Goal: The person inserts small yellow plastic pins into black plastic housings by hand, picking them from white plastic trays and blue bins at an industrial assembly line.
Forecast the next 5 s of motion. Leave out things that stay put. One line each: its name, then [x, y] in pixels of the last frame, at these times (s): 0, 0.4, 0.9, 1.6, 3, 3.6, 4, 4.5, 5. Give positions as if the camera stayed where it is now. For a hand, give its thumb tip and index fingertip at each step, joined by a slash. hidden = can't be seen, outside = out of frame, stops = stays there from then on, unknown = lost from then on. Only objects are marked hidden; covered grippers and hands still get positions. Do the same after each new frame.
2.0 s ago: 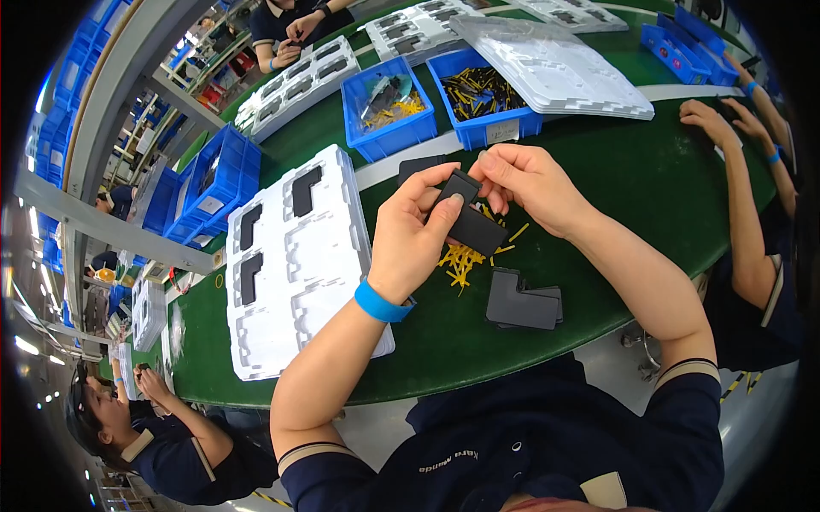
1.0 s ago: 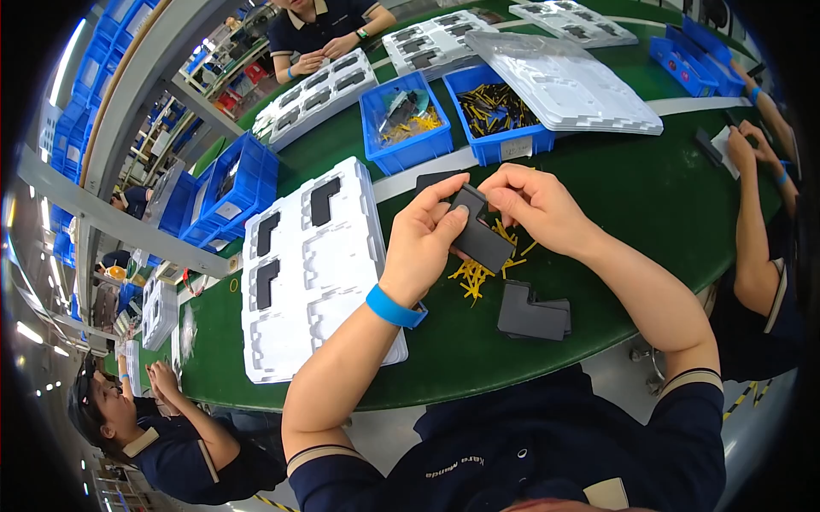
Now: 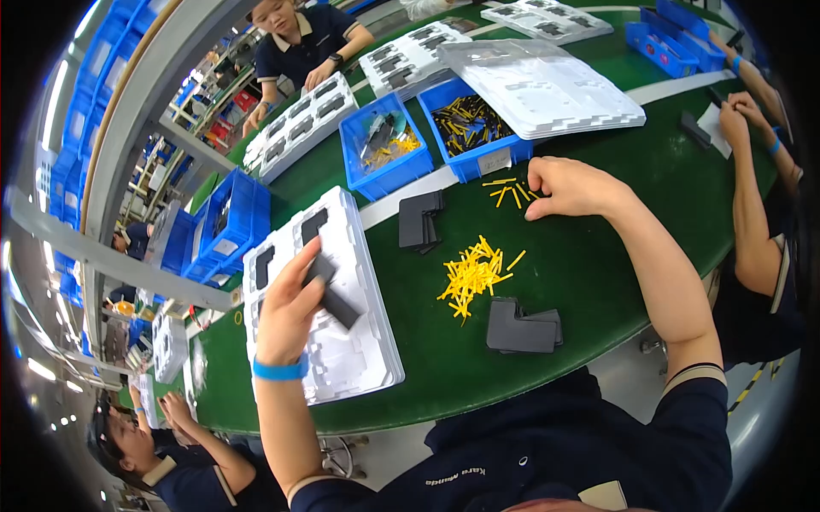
black L-shaped plastic housing: [328, 292] [269, 379] [273, 375] stops
black L-shaped plastic housing: [518, 330] [518, 330] [518, 330] [518, 330] [518, 330] [518, 330] [518, 330] [507, 315] [473, 271]
left hand: [316, 288]/[311, 245] [262, 371]/[257, 362] [266, 369]/[250, 354] [460, 256]/[458, 248] [461, 262]/[460, 248] [460, 268]/[454, 260] [492, 339]/[485, 295] [486, 319]/[474, 294] [456, 258]/[458, 242]
right hand: [532, 215]/[538, 188] [535, 203]/[542, 198] [529, 192]/[533, 187] [483, 253]/[483, 245] [476, 253]/[477, 246] [474, 235]/[474, 233] [474, 237]/[470, 232] [474, 242]/[469, 236] [474, 236]/[471, 229]

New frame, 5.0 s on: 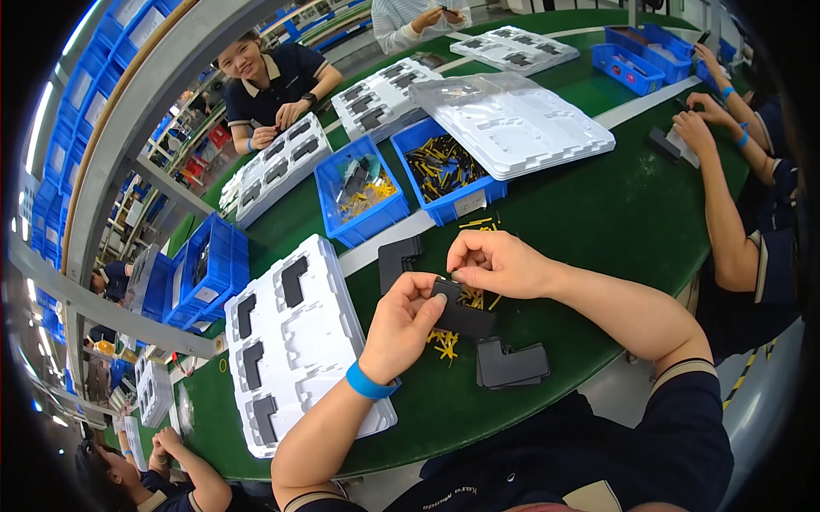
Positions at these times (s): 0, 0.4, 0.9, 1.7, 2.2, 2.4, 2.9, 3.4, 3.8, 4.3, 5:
black L-shaped plastic housing: [460, 312] [445, 304] [447, 300] [448, 303] [450, 306] [447, 304] [445, 306] [446, 310] [446, 311] [447, 310] [436, 307]
left hand: [443, 300]/[444, 284] [433, 290]/[432, 276] [428, 287]/[425, 278] [434, 287]/[427, 279] [433, 288]/[430, 267] [430, 284]/[432, 263] [428, 283]/[429, 263] [433, 290]/[431, 267] [434, 291]/[427, 263] [434, 295]/[431, 265] [421, 279]/[426, 257]
right hand: [459, 277]/[455, 271] [455, 264]/[452, 259] [449, 266]/[447, 265] [445, 268]/[443, 268] [443, 269]/[451, 277] [445, 255]/[450, 275] [444, 269]/[455, 278] [449, 276]/[451, 279] stops

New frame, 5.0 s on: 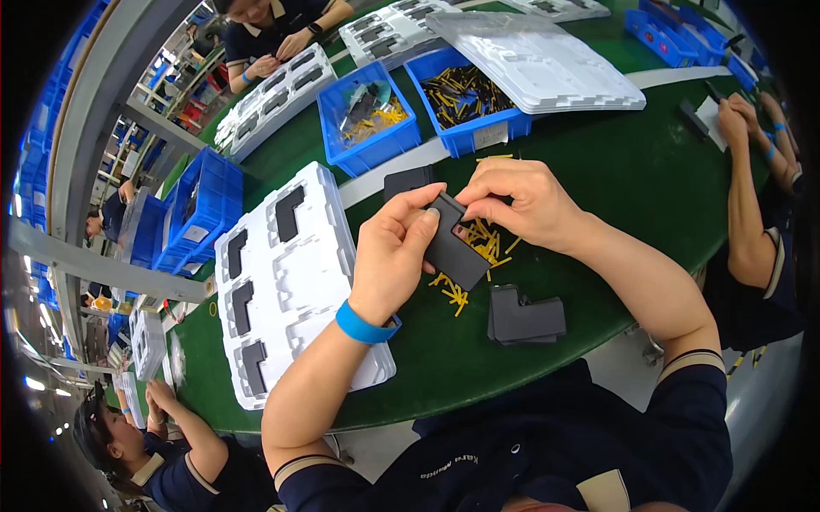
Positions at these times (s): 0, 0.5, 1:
black L-shaped plastic housing: [450, 246] [449, 228] [367, 211]
left hand: [432, 213]/[439, 189] [431, 208]/[430, 181] [343, 198]/[340, 167]
right hand: [470, 208]/[466, 199] [458, 214]/[466, 220] [512, 156]/[515, 158]

